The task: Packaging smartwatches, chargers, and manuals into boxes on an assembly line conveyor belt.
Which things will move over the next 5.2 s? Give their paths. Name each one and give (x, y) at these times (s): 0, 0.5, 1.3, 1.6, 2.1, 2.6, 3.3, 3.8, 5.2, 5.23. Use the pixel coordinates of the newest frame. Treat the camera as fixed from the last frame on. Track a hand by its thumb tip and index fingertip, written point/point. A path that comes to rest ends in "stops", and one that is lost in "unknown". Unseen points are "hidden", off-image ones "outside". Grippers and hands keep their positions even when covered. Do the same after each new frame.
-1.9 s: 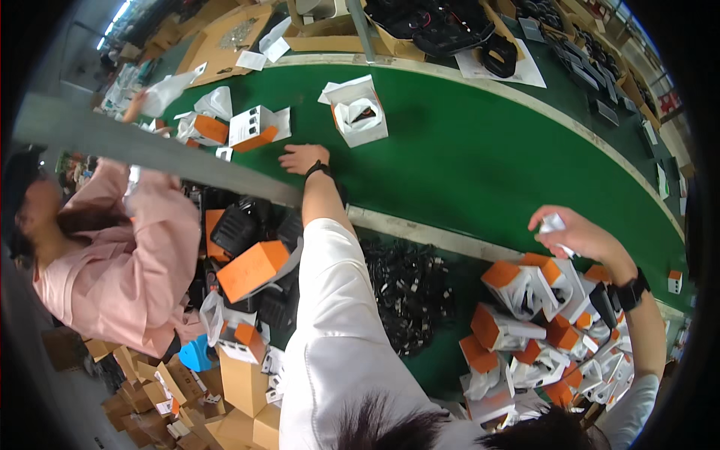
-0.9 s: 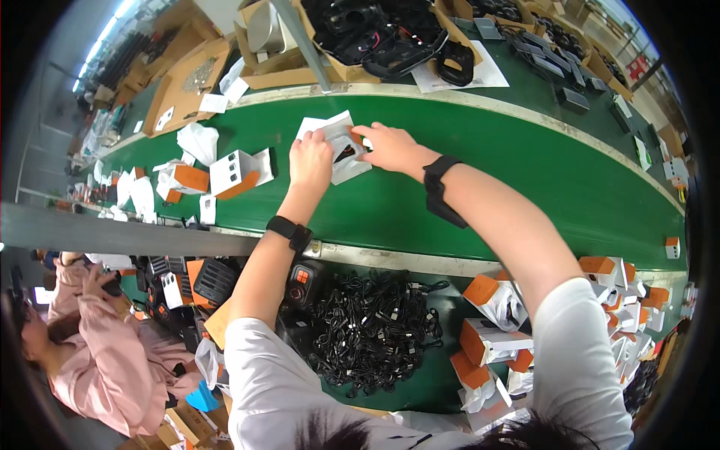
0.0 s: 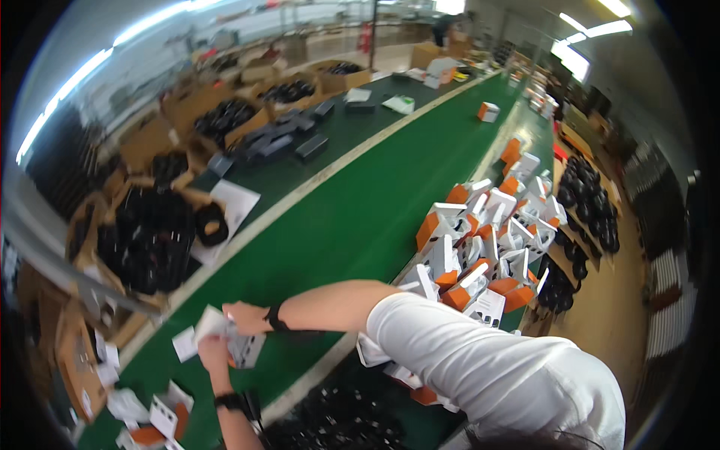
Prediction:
white and orange product box: (234, 340) (241, 332) (252, 317) (257, 314) (264, 305) (269, 302) (284, 292) (294, 287) (322, 252) (325, 246)
crumpled white paper: (229, 324) (243, 317) (262, 304) (265, 290) (272, 283) (287, 286) (299, 265) (307, 265) hidden hidden
left hand: (225, 335)/(219, 337) (238, 334)/(236, 330) (242, 313)/(230, 299) (257, 309)/(252, 299) (264, 305)/(257, 291) (284, 319)/(273, 310) (282, 305)/(276, 298) (294, 301)/(289, 291) (279, 280)/(272, 272) (270, 285)/(260, 277)
right hand: (236, 329)/(227, 317) (246, 322)/(237, 320) (266, 311)/(251, 310) (264, 299)/(252, 287) (272, 296)/(264, 287) (283, 298)/(272, 292) (299, 287)/(285, 271) (305, 277)/(300, 273) (341, 244)/(319, 238) (344, 238)/(322, 231)

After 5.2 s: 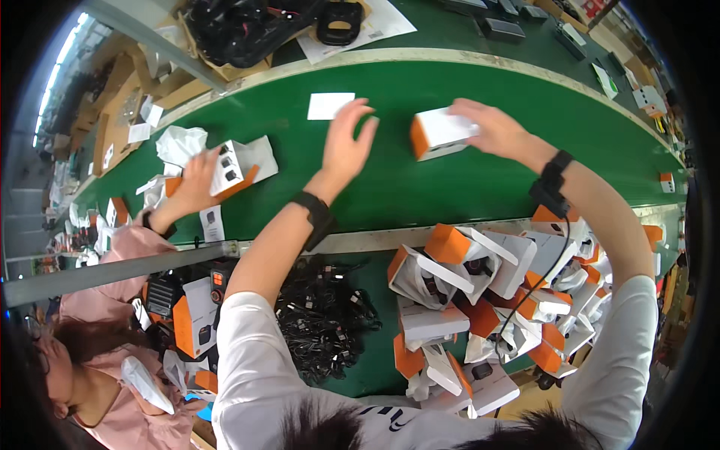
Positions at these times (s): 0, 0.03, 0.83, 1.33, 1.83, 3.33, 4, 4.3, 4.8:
white and orange product box: (443, 133) (452, 129) (497, 124) (513, 127) (515, 124) (563, 143) stops
white and orange product box: (148, 205) (148, 205) (148, 205) (148, 205) (148, 205) (148, 205) (148, 205) (251, 163) (273, 145)
white paper manual: (330, 106) (330, 106) (346, 95) (232, 198) (232, 203) (270, 402) hidden hidden hidden
white paper manual: (212, 223) (212, 223) (212, 223) (228, 217) (242, 212) (269, 410) hidden hidden hidden
crumpled white paper: hidden hidden (511, 108) (508, 106) (490, 112) hidden hidden hidden hidden
left hand: (375, 125)/(372, 112) (361, 125)/(356, 109) (342, 104)/(341, 99) (262, 195)/(234, 204) (243, 204)/(229, 214) (293, 405)/(281, 395) (250, 267)/(228, 251) (245, 176)/(232, 168) (233, 144)/(221, 142)
right hand: (470, 142)/(452, 116) (478, 139)/(462, 112) (507, 119)/(495, 89) (494, 112)/(483, 86) (481, 121)/(471, 95) (359, 435)/(334, 428) (417, 379)/(402, 358) (460, 373)/(448, 351) (421, 345)/(412, 319)

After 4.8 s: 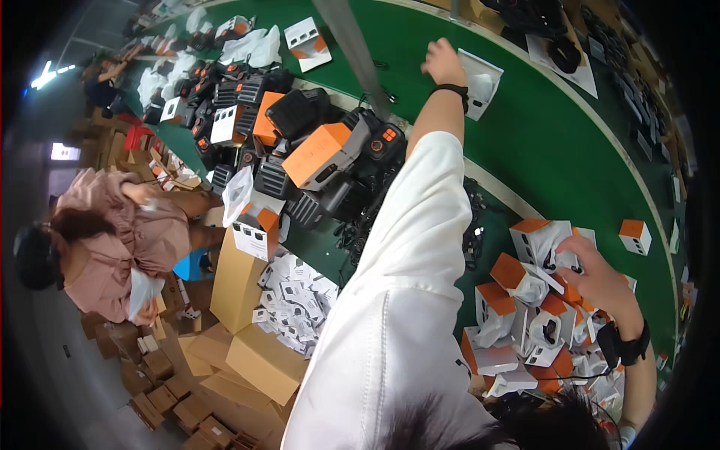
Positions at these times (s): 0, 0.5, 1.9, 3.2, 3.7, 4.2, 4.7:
white and orange product box: (475, 85) (476, 109) (446, 337) (450, 329) (450, 329) stops
left hand: (451, 60)/(441, 51) (447, 59)/(436, 54) (421, 327)/(421, 316) (378, 298)/(368, 286) (402, 333)/(400, 328) (426, 315)/(423, 315) (431, 311)/(435, 305)
right hand: (564, 271)/(564, 252) (582, 286)/(581, 264) (440, 351)/(463, 326) (447, 316)/(449, 313) (444, 315)/(458, 304) (447, 316)/(460, 306) (444, 333)/(456, 317)

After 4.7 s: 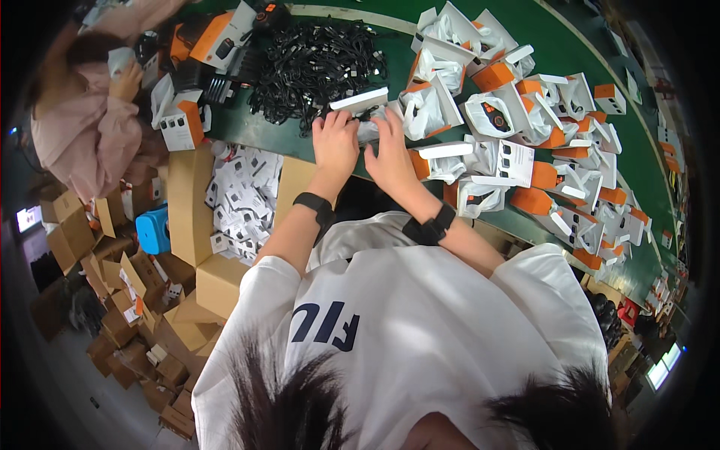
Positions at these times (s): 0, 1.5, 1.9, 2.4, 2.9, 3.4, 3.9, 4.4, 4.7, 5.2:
white and orange product box: (362, 117) (355, 116) (362, 127) (354, 134) (357, 126) (357, 122) (369, 123) outside outside outside
coiled black charging cable: outside outside outside outside outside outside outside outside outside (411, 9)
left hand: (353, 130)/(356, 124) (358, 134)/(336, 117) (349, 139)/(345, 120) (346, 141)/(353, 120) (343, 146)/(349, 125) (350, 156)/(360, 145) (353, 155)/(350, 138) outside (475, 2)/outside (411, 8)/(412, 2)
right hand: (373, 146)/(376, 120) (382, 121)/(396, 96) (380, 135)/(387, 118) (376, 145)/(379, 132) (375, 138)/(383, 130) (383, 146)/(385, 140) (381, 162)/(378, 144) (507, 264)/(495, 245) (496, 272)/(488, 262) (492, 260)/(487, 244)

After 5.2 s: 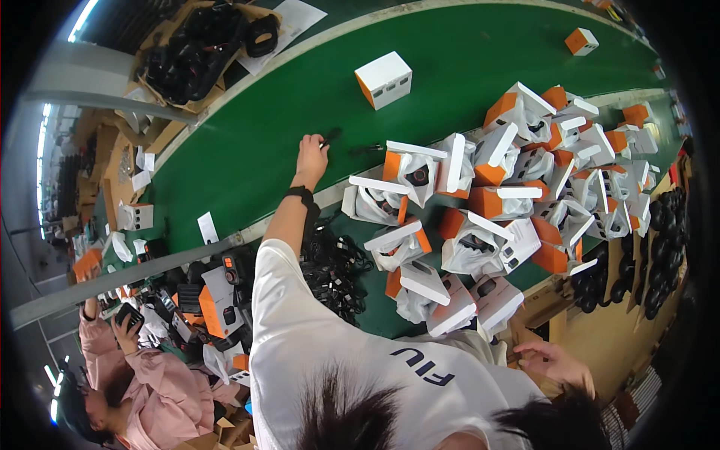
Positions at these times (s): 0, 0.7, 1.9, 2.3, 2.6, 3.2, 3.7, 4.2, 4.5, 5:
white paper manual: (207, 227) (207, 227) (207, 227) (207, 227) (207, 227) (254, 195) (267, 344) hidden hidden hidden
coiled black charging cable: (326, 141) hidden (287, 135) (239, 193) (256, 172) (245, 197) (245, 339) (246, 319) (204, 192) (198, 197)
coiled black charging cable: (366, 151) hidden (287, 136) (253, 176) (257, 172) (245, 197) (246, 337) (247, 316) (204, 191) (199, 197)
coiled black charging cable: hidden hidden (179, 215) (179, 215) (179, 215) (179, 215) (179, 215) (179, 215) (188, 206) (198, 197)
left hand: (325, 147)/(320, 140) (396, 144)/(388, 132) (291, 148)/(285, 147) (244, 189)/(239, 196) (263, 171)/(250, 175) (258, 190)/(242, 203) (267, 348)/(255, 348) (260, 313)/(268, 330) (217, 186)/(212, 197) (203, 199)/(197, 204)
right hand: (525, 368)/(518, 353) (568, 334)/(562, 324) (530, 317)/(521, 306) (529, 326)/(523, 313) (524, 322)/(518, 310) (518, 314)/(512, 302) (539, 324)/(533, 310) (541, 322)/(535, 310) (520, 315)/(515, 302) (469, 297)/(464, 287)

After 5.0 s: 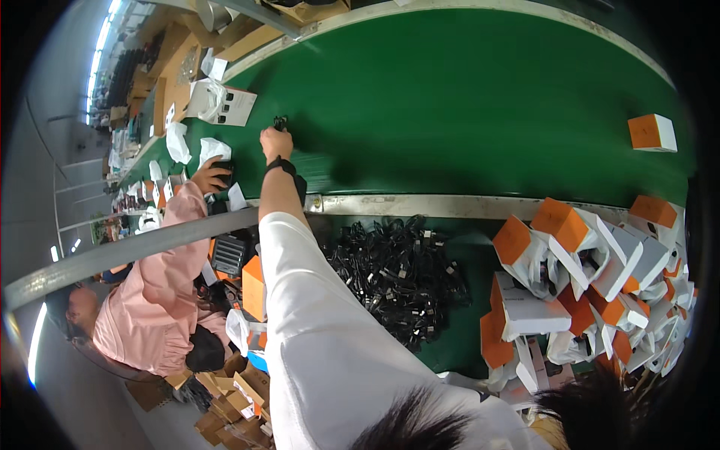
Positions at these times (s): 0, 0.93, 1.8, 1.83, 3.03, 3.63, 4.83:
white and orange product box: (227, 105) (262, 97) (417, 385) (418, 383) (442, 379) (446, 375) (434, 377)
coiled black charging cable: (280, 124) (251, 107) (377, 377) (382, 375) hidden hidden hidden
coiled black charging cable: (280, 124) (251, 107) (377, 377) (382, 375) hidden hidden hidden
coiled black charging cable: (280, 124) (251, 107) (376, 374) (381, 373) (449, 389) (462, 377) (440, 386)
left hand: (286, 128)/(276, 131) (260, 102)/(250, 104) (392, 375)/(380, 369) (398, 372)/(387, 365) (462, 371)/(450, 354) (453, 349)/(466, 341) (433, 371)/(435, 366)
right hand: (527, 358)/(527, 346) (521, 329)/(519, 321) (541, 403)/(562, 374) (543, 400)/(563, 371) (454, 372)/(457, 360) (466, 378)/(458, 372) (462, 368)/(454, 356)

